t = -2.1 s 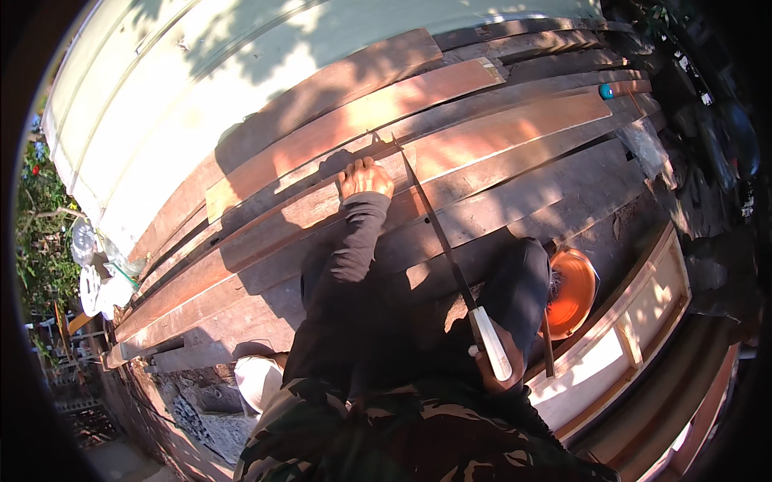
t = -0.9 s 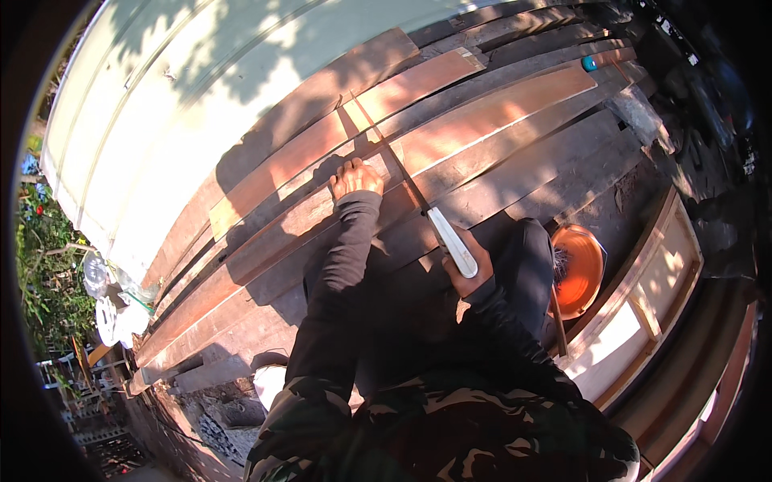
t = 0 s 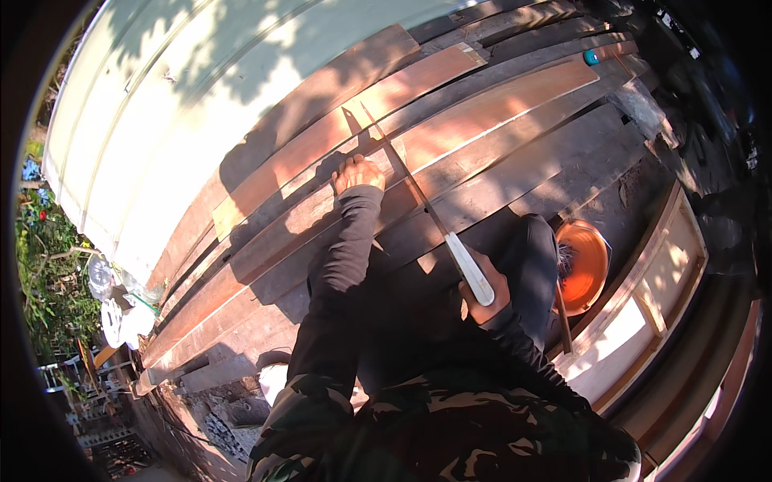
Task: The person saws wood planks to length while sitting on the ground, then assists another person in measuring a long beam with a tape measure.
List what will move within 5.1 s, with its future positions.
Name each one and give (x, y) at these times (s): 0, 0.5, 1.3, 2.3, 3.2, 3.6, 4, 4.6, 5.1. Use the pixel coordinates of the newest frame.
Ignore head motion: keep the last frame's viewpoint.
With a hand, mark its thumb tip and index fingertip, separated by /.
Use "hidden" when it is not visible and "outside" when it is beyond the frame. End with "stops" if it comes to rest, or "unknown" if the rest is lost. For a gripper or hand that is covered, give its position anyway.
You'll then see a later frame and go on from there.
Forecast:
hand saw with white handle: (433, 214) (410, 200) (413, 196) (427, 225) (434, 232) (435, 230) (445, 255) (468, 254) (451, 274)
small wood block: (381, 160) (365, 164) (367, 161) (360, 162) (360, 162) (360, 159) (360, 163) stops
left hand: (360, 163)/(354, 165) (353, 165)/(347, 166) (351, 164)/(345, 165) stops
right hand: (463, 289)/(463, 254) (456, 276)/(453, 240) (449, 271)/(451, 236) (458, 296)/(460, 262) (471, 299)/(470, 262) (469, 301)/(471, 266) (473, 313)/(474, 280) (505, 322)/(504, 289) (484, 338)/(487, 309)

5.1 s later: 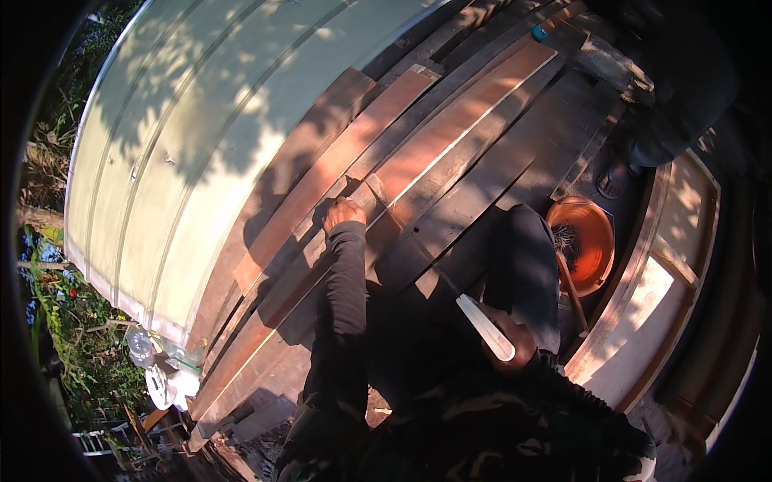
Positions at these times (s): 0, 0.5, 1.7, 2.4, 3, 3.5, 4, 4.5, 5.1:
hand saw with white handle: (442, 276) (451, 278) (429, 233) (416, 232) (453, 278) (433, 248) (440, 256) (432, 247) (444, 260)
right hand: (486, 331)/(482, 302) (482, 328)/(480, 298) (478, 282)/(471, 256) (459, 294)/(454, 261) (489, 328)/(483, 297) (472, 305)/(467, 274) (481, 313)/(477, 282) (475, 304)/(469, 276) (484, 311)/(475, 283)

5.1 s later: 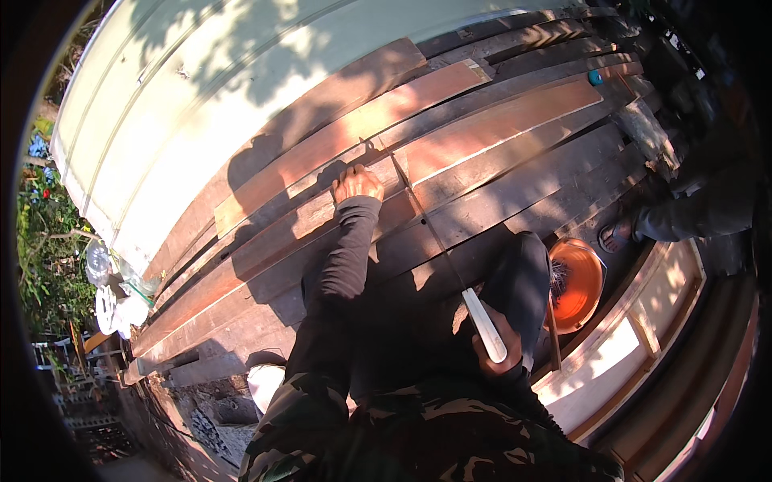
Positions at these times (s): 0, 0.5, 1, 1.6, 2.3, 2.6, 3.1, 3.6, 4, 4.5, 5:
hand saw with white handle: (454, 265) (510, 215) (503, 276) (514, 253) (547, 321) (591, 325) (592, 309) (617, 302) (616, 317) (612, 322) (609, 324)
small wood block: (385, 170) (387, 173) (407, 161) (378, 174) (439, 145) (420, 167) hidden hidden hidden hidden hidden
short thick timber with nails: hidden (666, 109) (666, 109) (666, 109) (666, 109) (666, 109) (666, 109) (496, 164) (498, 160) (523, 145) (523, 148)
left hand: (367, 173)/(361, 174) (367, 170)/(362, 171) (397, 165)/(388, 144) (377, 200)/(355, 161) (448, 165)/(422, 131) (460, 191)/(449, 169) (449, 254)/(442, 234) (385, 190)/(363, 152) (381, 179)/(364, 145) (394, 170)/(380, 142) (394, 170)/(380, 143)
right hand: (478, 326)/(480, 297) (521, 303)/(534, 273) (513, 352)/(527, 322) (521, 335)/(533, 306) (574, 409)/(590, 378) (606, 422)/(616, 397) (613, 381)/(626, 354) (634, 357)/(647, 341) (621, 370)/(630, 356) (614, 376)/(623, 361) (610, 379)/(621, 363)

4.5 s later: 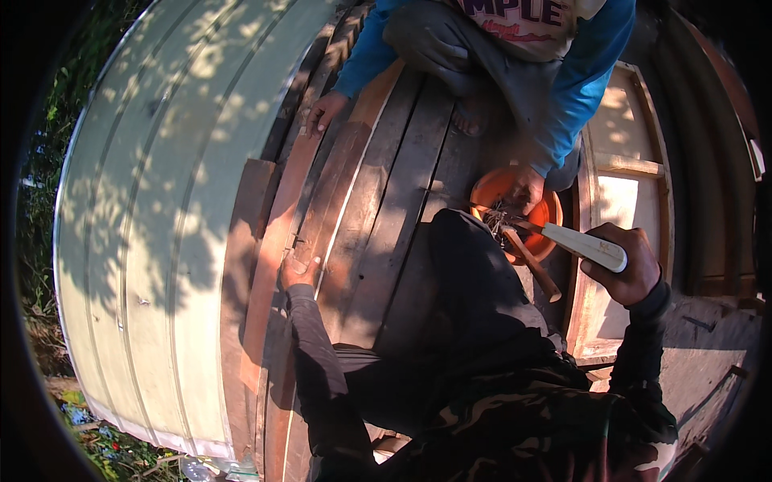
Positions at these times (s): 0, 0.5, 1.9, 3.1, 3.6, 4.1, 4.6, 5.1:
hand saw with white handle: (537, 228) (539, 230) (537, 230) (540, 230) (534, 230) (535, 233) (525, 230) (522, 233)

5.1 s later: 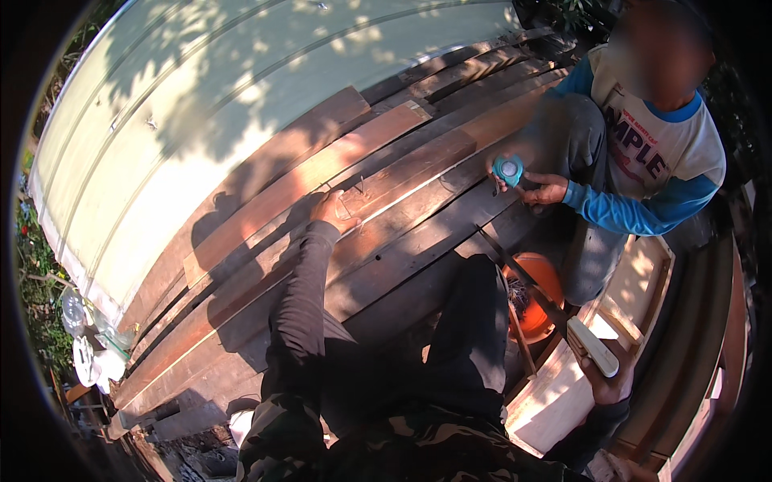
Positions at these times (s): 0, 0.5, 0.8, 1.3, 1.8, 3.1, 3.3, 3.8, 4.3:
hand saw with white handle: (555, 311) (556, 313) (555, 313) (556, 313) (554, 313) (532, 330) (531, 332) (522, 314) (521, 291)
blue tape measure with yellow tape: (508, 170) (508, 170) (508, 170) (508, 170) (508, 170) (333, 227) (327, 233) (302, 263) (300, 269)
left hand: (358, 221)/(339, 190) (358, 221)/(339, 190) (358, 221)/(338, 190) (359, 221)/(339, 189) (358, 223)/(336, 186) (241, 261)/(265, 244) (237, 268)/(261, 250) (229, 293)/(246, 276) (214, 316)/(229, 302)
right hand: (586, 361)/(595, 345) (586, 363)/(594, 348) (586, 363)/(595, 348) (586, 363)/(595, 348) (585, 363)/(595, 347) (542, 402)/(553, 375) (536, 398)/(547, 373) (524, 384)/(532, 356) (515, 290)/(516, 271)

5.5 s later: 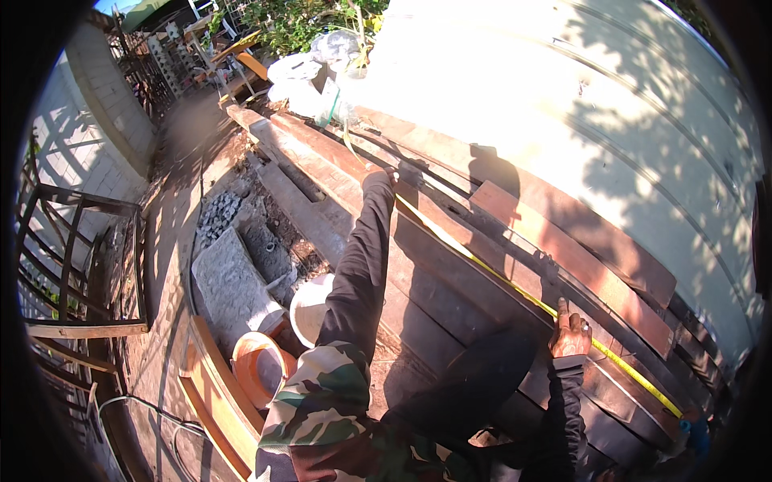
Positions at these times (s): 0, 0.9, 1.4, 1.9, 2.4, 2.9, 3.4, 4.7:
blue tape measure with yellow tape: (470, 255) (404, 332) (421, 304) (430, 256) (434, 262) (452, 242) (450, 232) (567, 320)
left hand: (369, 163)/(385, 169) (300, 239)/(301, 244) (305, 191)/(311, 192) (285, 149)/(290, 149) (305, 155)/(311, 156) (334, 160)/(346, 159) (347, 164)/(346, 164) (469, 266)/(478, 244)
right hand: (558, 324)/(563, 300) (594, 414)/(597, 394) (588, 421)/(593, 401) (586, 375)/(597, 357) (578, 374)/(585, 360) (569, 341)/(576, 330) (528, 298)/(538, 287) (519, 307)/(532, 288)

